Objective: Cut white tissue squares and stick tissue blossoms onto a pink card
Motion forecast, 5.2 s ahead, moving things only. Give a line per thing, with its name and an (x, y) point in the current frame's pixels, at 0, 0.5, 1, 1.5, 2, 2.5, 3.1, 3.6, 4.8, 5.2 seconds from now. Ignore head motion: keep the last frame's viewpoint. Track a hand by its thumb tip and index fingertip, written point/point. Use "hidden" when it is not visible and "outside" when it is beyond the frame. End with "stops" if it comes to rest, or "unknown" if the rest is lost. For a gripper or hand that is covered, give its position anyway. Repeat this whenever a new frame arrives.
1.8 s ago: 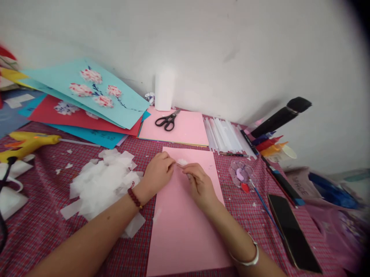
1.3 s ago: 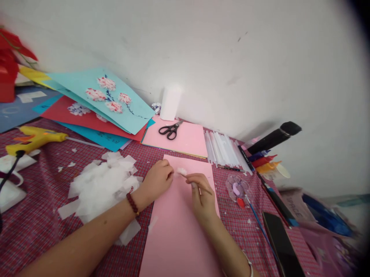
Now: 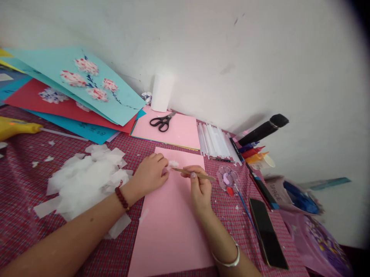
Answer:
thin wooden stick tool: (194, 174) (192, 172) (191, 170) (204, 170) (200, 171) (202, 172) (196, 169) (197, 168) (196, 173) (189, 173)
white tissue square: (120, 225) (120, 225) (120, 225) (120, 225) (120, 225) (123, 227) (167, 167) (173, 168) (171, 164) (172, 163)
left hand: (166, 170)/(167, 169) (167, 163)/(168, 166) (161, 164)/(167, 165) (161, 164)/(168, 165) (141, 163)/(133, 166) (115, 231)/(112, 236) (165, 166)/(160, 167) (168, 165)/(173, 167) (166, 165)/(172, 163) (164, 166)/(174, 160)
right hand: (194, 172)/(187, 171) (191, 172)/(184, 170) (190, 169)/(184, 167) (207, 166)/(204, 167) (201, 167)/(199, 167) (201, 168)/(199, 169) (197, 167)/(192, 167) (199, 165)/(194, 165) (196, 172)/(189, 169) (188, 173)/(181, 170)

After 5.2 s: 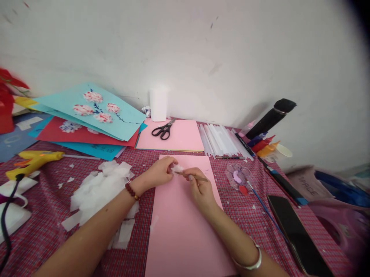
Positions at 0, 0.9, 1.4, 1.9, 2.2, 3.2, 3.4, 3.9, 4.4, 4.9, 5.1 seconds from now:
thin wooden stick tool: (191, 177) (200, 178) (196, 174) (191, 176) (189, 182) (193, 174) (194, 173) (204, 170) (198, 169) (199, 169) (201, 170)
left hand: (169, 173)/(178, 166) (167, 171)/(174, 165) (173, 168)/(170, 169) (170, 169)/(172, 169) (166, 167)/(169, 166) (172, 173)/(173, 177) (171, 171)/(172, 175) (169, 170)/(171, 173) (171, 168)/(172, 171) (173, 168)/(175, 165) (173, 168)/(175, 165)
right hand: (191, 176)/(183, 175) (200, 177)/(193, 175) (199, 173)/(191, 172) (189, 176)/(182, 175) (187, 180)/(179, 179) (192, 173)/(185, 173) (192, 173)/(185, 172) (207, 167)/(202, 169) (201, 166)/(197, 167) stops

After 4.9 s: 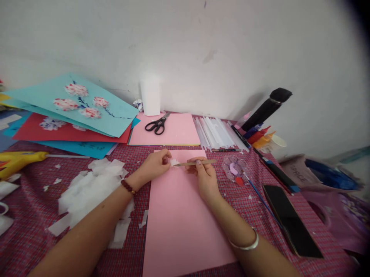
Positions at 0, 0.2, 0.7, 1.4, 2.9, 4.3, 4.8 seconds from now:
thin wooden stick tool: (195, 163) (197, 164) (197, 163) (203, 161) (202, 164) (198, 164) (205, 163)
white tissue square: hidden hidden hidden hidden (116, 170) (174, 165) (176, 166)
left hand: (169, 163)/(170, 160) (169, 163)/(170, 160) (164, 164)/(176, 167) (163, 163)/(172, 163) (116, 178)/(117, 179) (170, 165)/(167, 165) (174, 165)/(174, 164)
right hand: (197, 160)/(191, 162) (199, 161)/(193, 162) (200, 161)/(194, 161) (208, 158)/(206, 159) (205, 159)/(203, 161) (201, 160)/(196, 161) (208, 160)/(203, 160)

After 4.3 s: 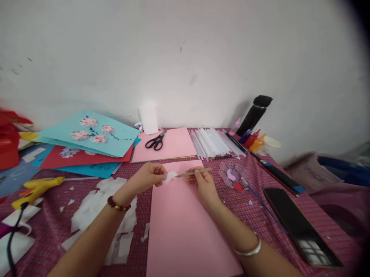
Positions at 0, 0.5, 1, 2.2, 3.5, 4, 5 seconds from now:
left hand: (167, 176)/(165, 177) (172, 177)/(172, 175) (173, 176)/(172, 174) (173, 176)/(172, 172) (172, 174)/(180, 167) (165, 165)/(172, 160) (130, 170)/(126, 173)
right hand: (195, 169)/(192, 171) (201, 168)/(197, 170) (189, 174)/(184, 175) (191, 171)/(185, 173) (188, 173)/(181, 173) (200, 168)/(195, 168) (197, 170)/(194, 172)

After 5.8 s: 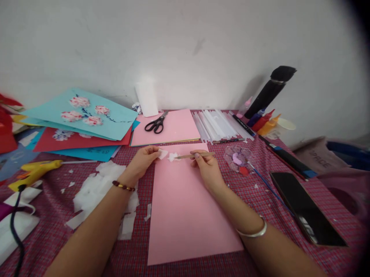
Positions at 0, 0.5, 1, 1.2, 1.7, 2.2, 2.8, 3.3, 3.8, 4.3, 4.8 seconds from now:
white tissue square: (163, 154) (174, 162) (175, 160) (174, 160) hidden hidden hidden hidden hidden hidden hidden
white tissue square: hidden hidden hidden hidden hidden hidden hidden (124, 172) (161, 145) (163, 158) (173, 161)
left hand: (164, 153)/(161, 153) (171, 160)/(172, 161) (172, 159)/(173, 160) (173, 158)/(173, 160) (168, 154)/(169, 157) (169, 154)/(171, 156) (154, 138)/(159, 163) (121, 170)/(121, 170) (161, 140)/(158, 142) (165, 155)/(165, 152) (172, 161)/(173, 161)

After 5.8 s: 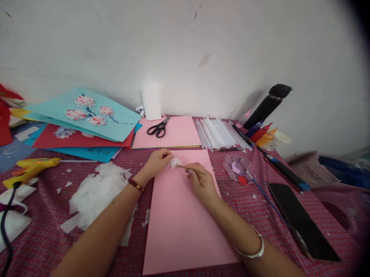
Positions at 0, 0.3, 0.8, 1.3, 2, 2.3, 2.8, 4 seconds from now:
thin wooden stick tool: (191, 170) (191, 175) (196, 170) (205, 164) (201, 165) (201, 165) (202, 164) (196, 161)
white tissue square: hidden hidden hidden hidden (127, 174) (128, 166) (129, 155) (170, 166)
left hand: (173, 156)/(171, 161) (175, 159)/(174, 161) (174, 161)/(174, 162) (174, 146)/(175, 150) (124, 174)/(132, 173) (128, 166)/(126, 168) (131, 157)/(125, 160) (167, 165)/(167, 168)
right hand: (191, 170)/(184, 168) (188, 174)/(179, 171) (194, 170)/(188, 168) (204, 161)/(200, 161) (203, 162)/(199, 162) (203, 162)/(199, 162) (203, 161)/(199, 162) (198, 158)/(193, 159)

